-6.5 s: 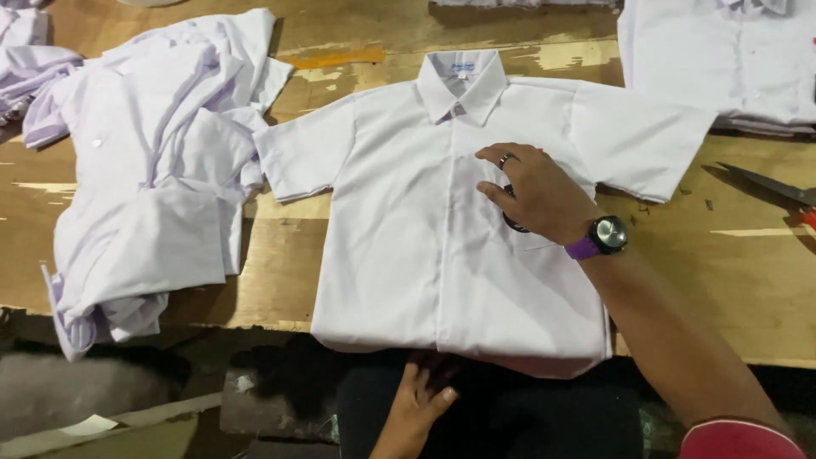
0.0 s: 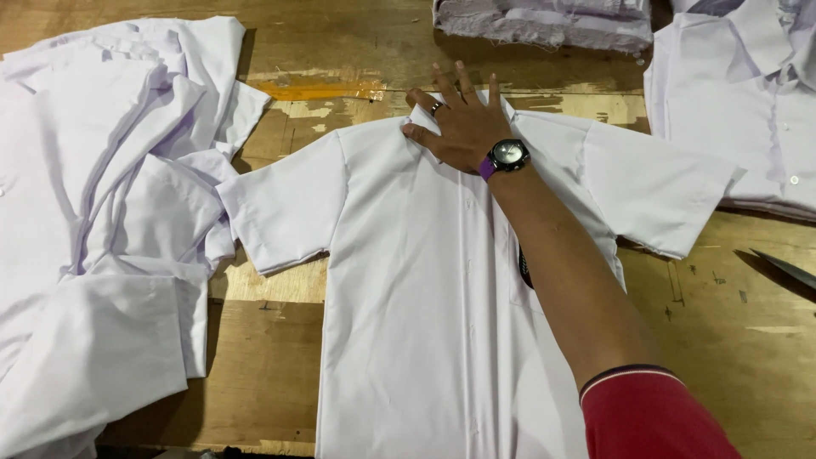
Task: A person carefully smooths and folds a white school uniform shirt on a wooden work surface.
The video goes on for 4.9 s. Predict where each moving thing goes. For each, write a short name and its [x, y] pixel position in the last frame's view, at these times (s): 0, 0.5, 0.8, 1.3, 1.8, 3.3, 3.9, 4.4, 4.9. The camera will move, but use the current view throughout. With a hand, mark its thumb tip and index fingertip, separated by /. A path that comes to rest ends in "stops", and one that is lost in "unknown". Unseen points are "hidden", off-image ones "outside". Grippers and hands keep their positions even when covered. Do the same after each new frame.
white school uniform shirt: [465, 300] [466, 294] [467, 291] [463, 280] [460, 273] [467, 278] [467, 278] [458, 281] [461, 281]
right hand: [403, 128]/[408, 91] [433, 153]/[433, 97] [533, 258]/[539, 202] [668, 193]/[698, 152] [691, 181]/[719, 186] [697, 188]/[743, 168] [706, 189]/[754, 165] [454, 143]/[464, 130] [448, 135]/[455, 128]

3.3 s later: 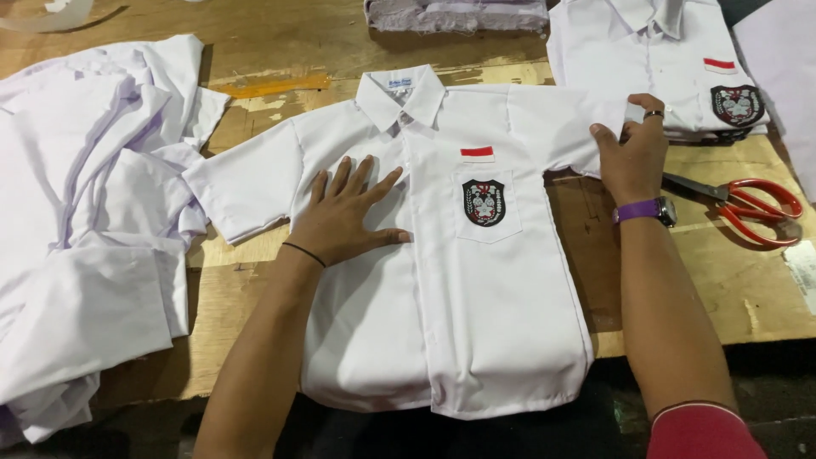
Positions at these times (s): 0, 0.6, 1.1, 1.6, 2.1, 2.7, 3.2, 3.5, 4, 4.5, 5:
left hand: [410, 236]/[397, 170] [424, 250]/[423, 198] [404, 231]/[423, 207] [411, 247]/[427, 227] [452, 394]/[456, 350] [449, 415]/[431, 380] [432, 415]/[441, 402] [440, 411]/[438, 387] [439, 442]/[446, 419] [298, 218]/[290, 184] [347, 139]/[311, 117]
right hand: [596, 126]/[627, 103] [600, 123]/[627, 95] [395, 118]/[403, 108] [390, 113]/[397, 109] [403, 145]/[399, 108] [428, 252]/[423, 207] [441, 340]/[435, 281] [439, 394]/[437, 335] outside/[440, 442] [521, 239]/[520, 209] [471, 131]/[480, 105]

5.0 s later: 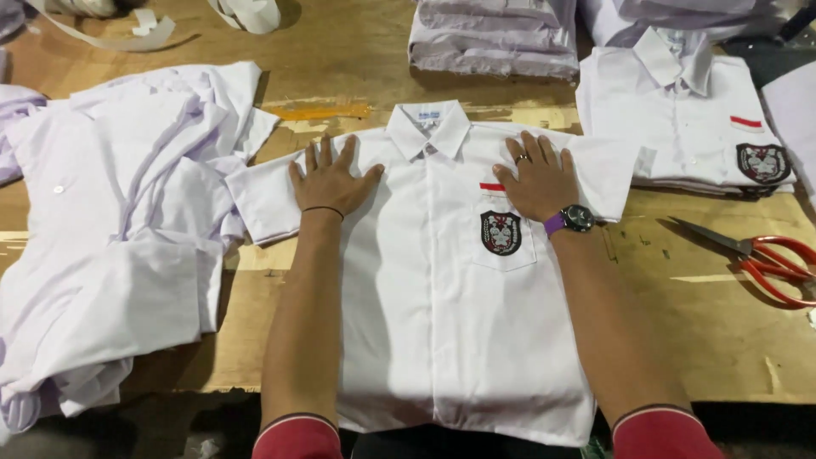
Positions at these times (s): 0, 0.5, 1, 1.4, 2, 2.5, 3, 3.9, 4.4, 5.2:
left hand: [381, 159]/[350, 136] [404, 167]/[379, 131] [442, 192]/[422, 155] [442, 189]/[422, 156] [442, 188]/[422, 156] [443, 189]/[422, 156] [442, 190]/[422, 156] [441, 187]/[420, 154] [403, 170]/[382, 146] [403, 160]/[384, 126]
right hand: [498, 161]/[508, 138] [490, 161]/[507, 135] [453, 160]/[461, 136] [449, 161]/[458, 138] [450, 162]/[458, 139] [450, 162]/[458, 139] [451, 162]/[458, 140] [449, 162]/[458, 140] [450, 162]/[457, 140] [453, 155]/[461, 132]

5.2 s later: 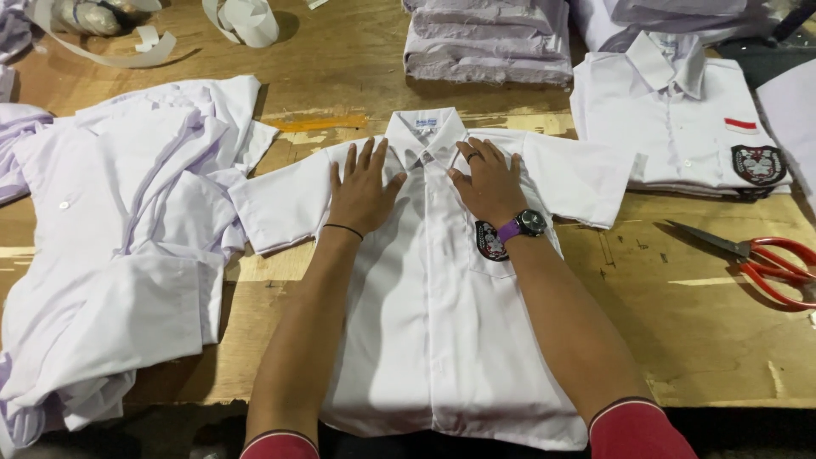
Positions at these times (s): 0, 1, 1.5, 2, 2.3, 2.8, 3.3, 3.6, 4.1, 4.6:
white school uniform shirt: [432, 269] [440, 262] [443, 248] [450, 222] [444, 246] [445, 254] stops
left hand: [404, 174]/[384, 141] [361, 134]/[358, 123] unknown
right hand: [452, 169]/[460, 146] [516, 117]/[523, 111] unknown

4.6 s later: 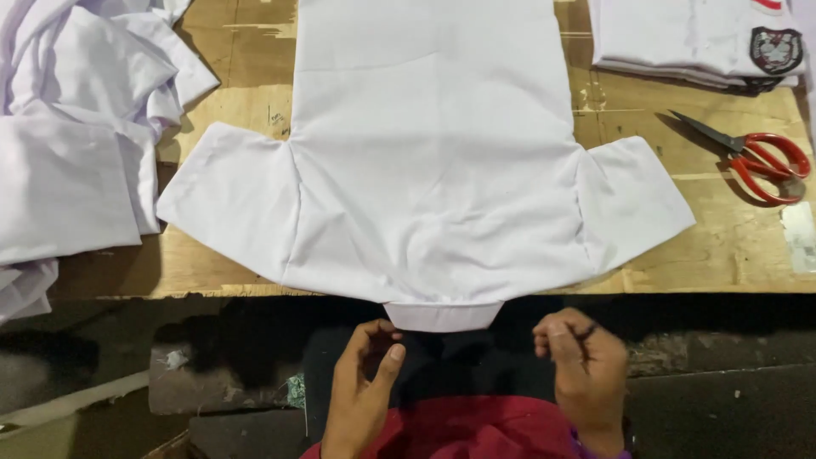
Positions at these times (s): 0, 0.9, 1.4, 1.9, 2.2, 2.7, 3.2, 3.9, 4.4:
white school uniform shirt: [433, 128] [440, 132] [441, 137] [445, 142] [445, 142] [442, 121] [441, 119] stops
left hand: [398, 346]/[402, 332] [396, 302]/[407, 333] [402, 314]/[406, 337] [319, 125]/[320, 117] outside/[275, 8] outside outside outside outside
right hand: [549, 320]/[530, 334] [503, 301]/[488, 320] [508, 298]/[498, 320] [615, 160]/[598, 169] outside/[585, 9] outside outside outside outside

